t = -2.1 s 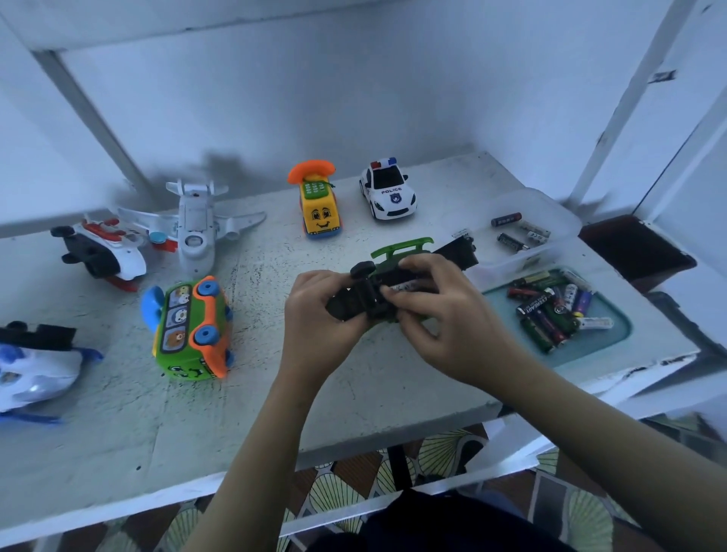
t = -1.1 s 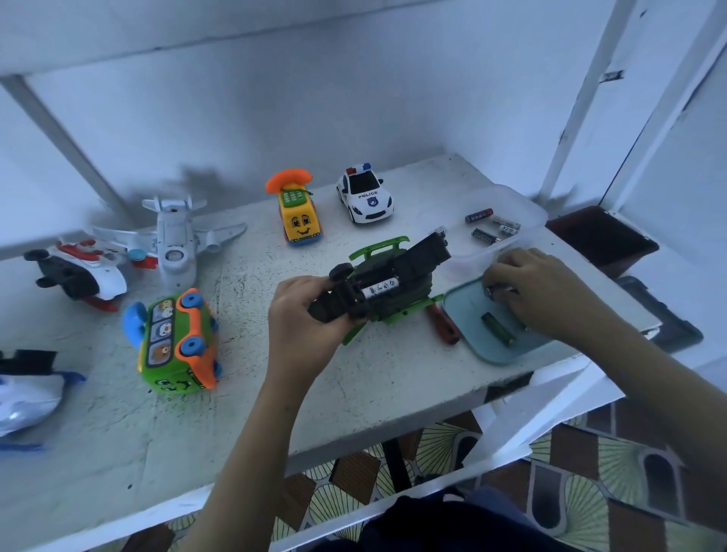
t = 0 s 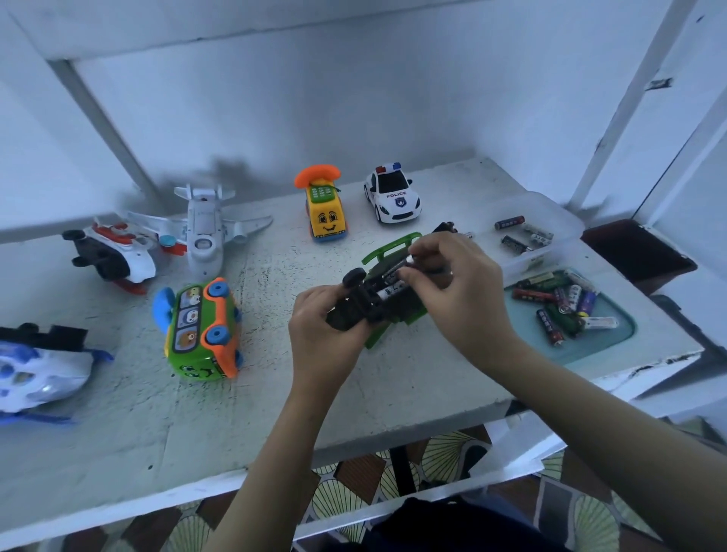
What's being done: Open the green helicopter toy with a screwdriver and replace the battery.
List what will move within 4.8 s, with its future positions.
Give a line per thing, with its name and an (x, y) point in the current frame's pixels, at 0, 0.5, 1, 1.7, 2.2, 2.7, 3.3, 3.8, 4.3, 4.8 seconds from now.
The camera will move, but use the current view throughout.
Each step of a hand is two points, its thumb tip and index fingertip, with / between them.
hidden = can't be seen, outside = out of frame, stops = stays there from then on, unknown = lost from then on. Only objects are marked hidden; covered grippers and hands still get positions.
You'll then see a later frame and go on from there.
red-handled screwdriver: hidden hidden hidden hidden hidden hidden (457, 322) (474, 259) (420, 223) (395, 231)
black battery: (398, 267) (382, 272) (377, 279) (388, 286) hidden hidden hidden hidden hidden hidden
left hand: (377, 311)/(361, 284) (370, 308)/(357, 284) (374, 311)/(354, 288) (381, 319)/(361, 295) (374, 317)/(360, 297) (374, 315)/(352, 298) (374, 317)/(349, 302) stops
right hand: (403, 268)/(413, 251) (403, 284)/(398, 247) (403, 293)/(389, 267) (430, 241)/(431, 229) (390, 301)/(377, 276) (453, 280)/(472, 294) (444, 333)/(488, 332) (470, 257)/(482, 252) (446, 212)/(429, 185) (414, 225)/(393, 204)

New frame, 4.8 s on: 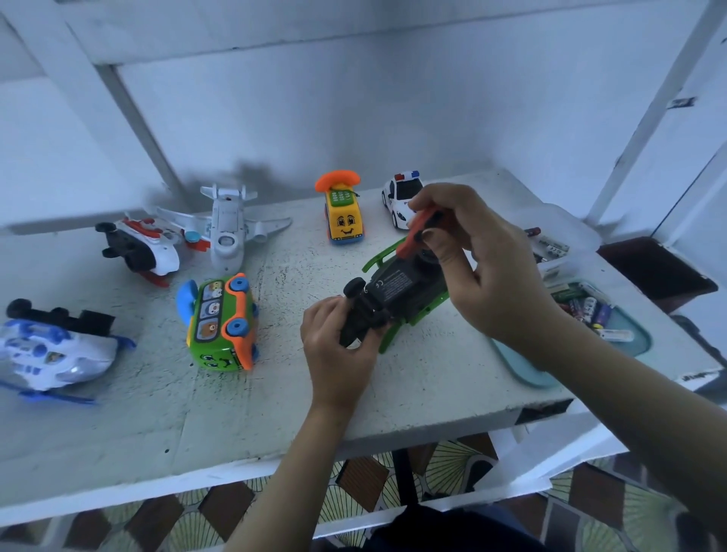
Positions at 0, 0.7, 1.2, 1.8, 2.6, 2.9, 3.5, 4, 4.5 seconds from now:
red-handled screwdriver: (415, 233) (398, 232) (400, 232) (369, 238) (380, 233) (380, 236) (380, 230) (366, 236) (374, 232)
right hand: (434, 228)/(416, 206) (415, 228)/(392, 207) (417, 227)/(395, 203) (377, 213)/(335, 191) (367, 199)/(350, 168) (368, 184)/(350, 183) (363, 177)/(352, 201) (349, 209)/(330, 181) (360, 198)/(344, 152)

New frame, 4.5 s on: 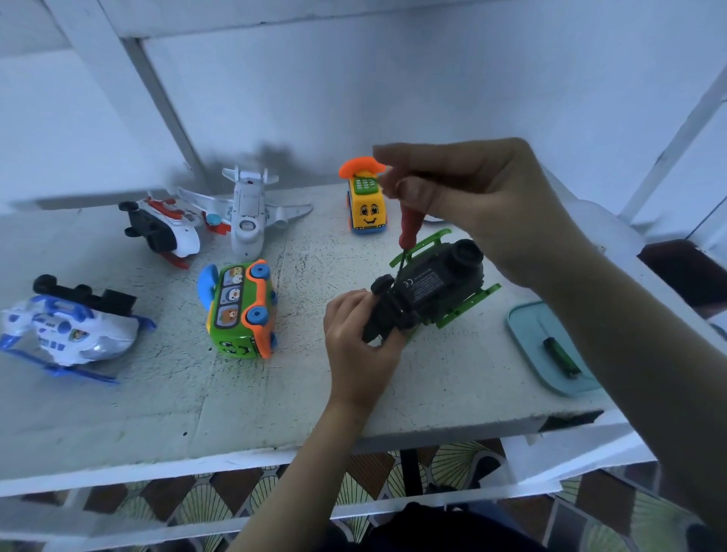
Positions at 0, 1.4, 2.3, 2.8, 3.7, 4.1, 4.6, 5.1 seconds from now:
red-handled screwdriver: (410, 226) (413, 220) (418, 220) (426, 219) (410, 218) (415, 214) (423, 211) (446, 213)
right hand: (397, 189)/(383, 138) (420, 171)/(383, 137) (416, 169)/(402, 141) (431, 166)/(407, 130) (420, 176)/(400, 136) (412, 177)/(398, 135) (428, 165)/(413, 124) (433, 206)/(431, 145)

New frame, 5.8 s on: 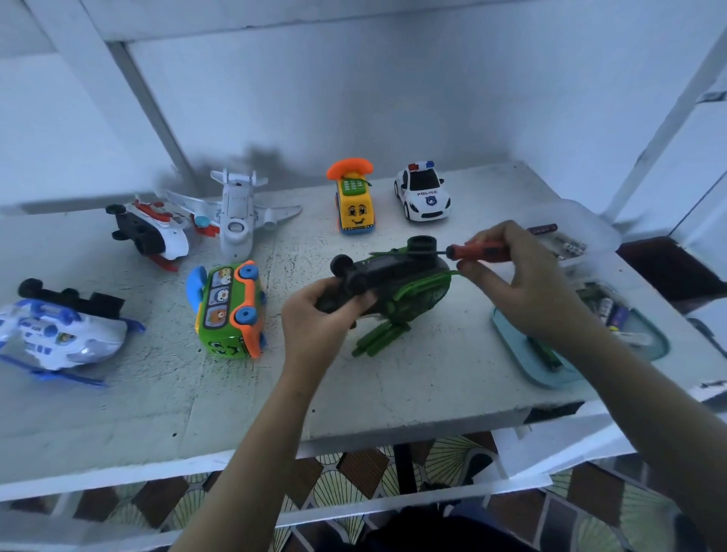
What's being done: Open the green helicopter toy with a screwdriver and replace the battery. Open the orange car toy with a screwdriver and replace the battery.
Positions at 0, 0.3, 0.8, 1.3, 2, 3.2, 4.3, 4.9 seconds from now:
green and black toy helicopter: (395, 285) (389, 292) (407, 247) (409, 263) (395, 264) stops
red-handled screwdriver: (468, 252) (420, 305) (475, 265) (450, 270) (448, 261) (321, 289) (288, 276) (278, 278)
orange and green toy car: (229, 310) (229, 310) (229, 310) (229, 310) (229, 310) (249, 329) (237, 334) (225, 336)
left hand: (372, 293)/(364, 280) (357, 283)/(349, 294) (304, 193)/(367, 242) (367, 232)/(399, 266) (354, 251)/(352, 256) (256, 342)/(255, 353) (300, 344)/(221, 284) (297, 346)/(218, 286)
right hand: (458, 266)/(470, 251) (420, 345)/(428, 291) (434, 297)/(455, 273) (418, 267)/(430, 282) (423, 265)/(445, 263) (319, 259)/(317, 273) (291, 270)/(290, 238) (281, 276)/(276, 244)

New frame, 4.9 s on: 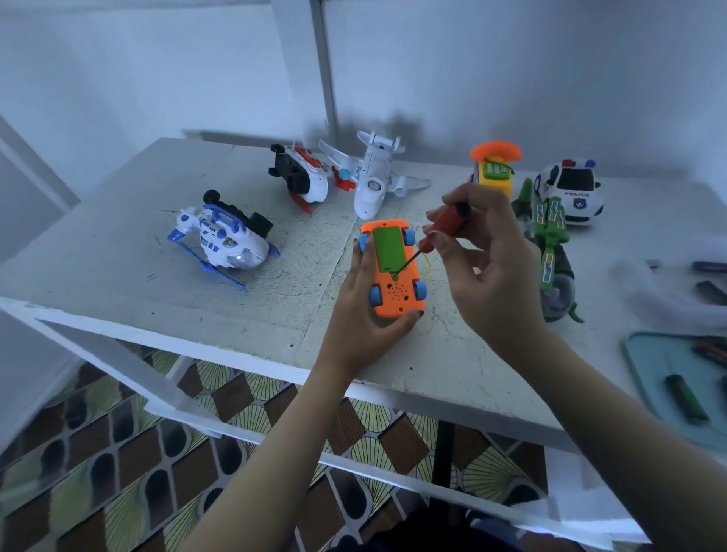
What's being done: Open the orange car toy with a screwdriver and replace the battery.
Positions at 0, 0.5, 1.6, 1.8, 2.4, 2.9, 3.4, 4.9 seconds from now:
red-handled screwdriver: (437, 233) (437, 230) (436, 230) (435, 230) (436, 230) (432, 217) (411, 219) (403, 227)
right hand: (437, 233)/(449, 201) (437, 230)/(452, 197) (437, 232)/(445, 196) (435, 232)/(446, 198) (439, 231)/(449, 198) (415, 213)/(426, 183) (419, 194)/(407, 171) (388, 186)/(383, 164)

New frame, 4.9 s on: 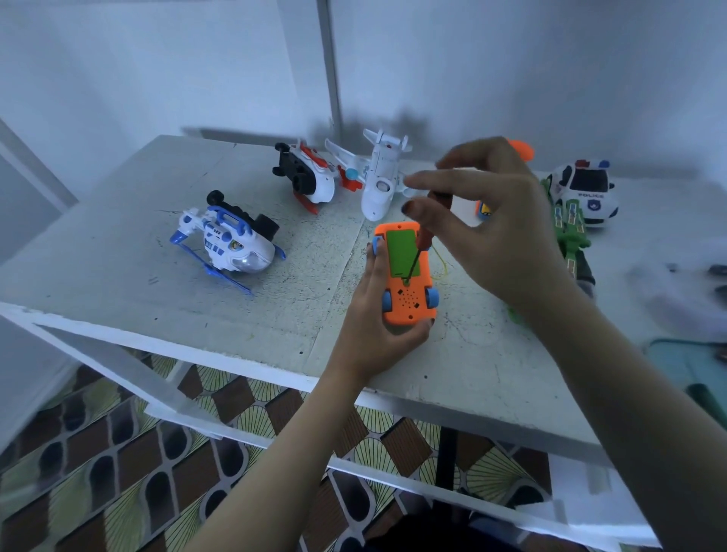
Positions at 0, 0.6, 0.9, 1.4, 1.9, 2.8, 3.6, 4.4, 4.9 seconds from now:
red-handled screwdriver: (426, 233) (430, 221) (430, 230) (420, 245) (438, 232) (449, 229) (420, 224) (422, 222) (448, 226)
right hand: (412, 191)/(405, 167) (420, 187)/(417, 165) (425, 200)/(428, 168) (394, 228)/(396, 189) (448, 207)/(425, 187) (447, 193)/(443, 165) (404, 209)/(384, 177) (423, 206)/(397, 181) (441, 219)/(447, 185)

